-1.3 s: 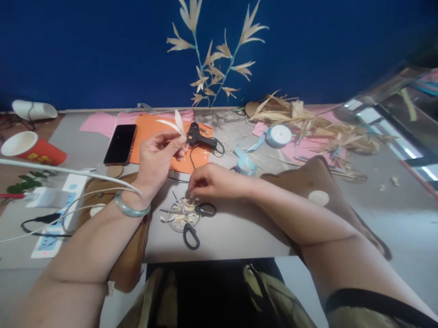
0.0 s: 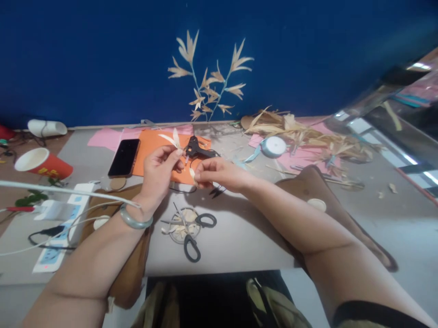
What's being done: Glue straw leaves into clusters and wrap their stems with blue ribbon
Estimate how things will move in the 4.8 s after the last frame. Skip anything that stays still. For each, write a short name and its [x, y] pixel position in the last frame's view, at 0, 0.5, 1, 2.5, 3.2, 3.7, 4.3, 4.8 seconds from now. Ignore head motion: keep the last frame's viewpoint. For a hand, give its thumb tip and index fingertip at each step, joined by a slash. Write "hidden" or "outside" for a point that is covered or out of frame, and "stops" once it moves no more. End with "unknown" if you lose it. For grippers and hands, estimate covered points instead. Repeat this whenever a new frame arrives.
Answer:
small straw leaf cluster: [174, 142] [176, 143] [176, 143] [178, 143] [180, 144] [190, 151] [182, 146] [187, 148]
short straw leaf piece: [192, 173] [185, 209] hidden hidden hidden hidden hidden hidden
long narrow straw leaf: hidden hidden hidden hidden [190, 181] [200, 158] [198, 152] [202, 153]
left hand: [184, 151]/[180, 153] [183, 150]/[181, 154] [184, 150]/[180, 154] [186, 152]/[182, 154] [186, 153]/[183, 156] [194, 161]/[191, 163] [189, 157]/[187, 159] [192, 159]/[190, 163]
right hand: [194, 178]/[199, 182] [191, 217]/[193, 217] [201, 228]/[198, 219] [197, 221]/[200, 223] [198, 175]/[202, 178] [205, 149]/[206, 154] [203, 153]/[202, 158] [200, 157]/[197, 157]

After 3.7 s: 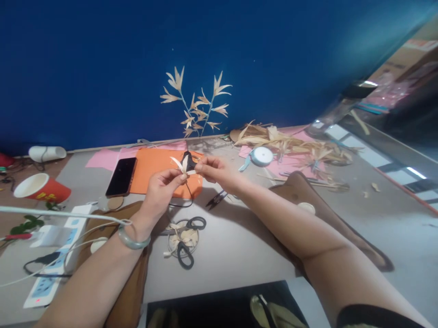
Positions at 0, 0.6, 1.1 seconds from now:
right hand: [196, 164]/[198, 168] [194, 167]/[194, 172] [191, 172]/[189, 172]

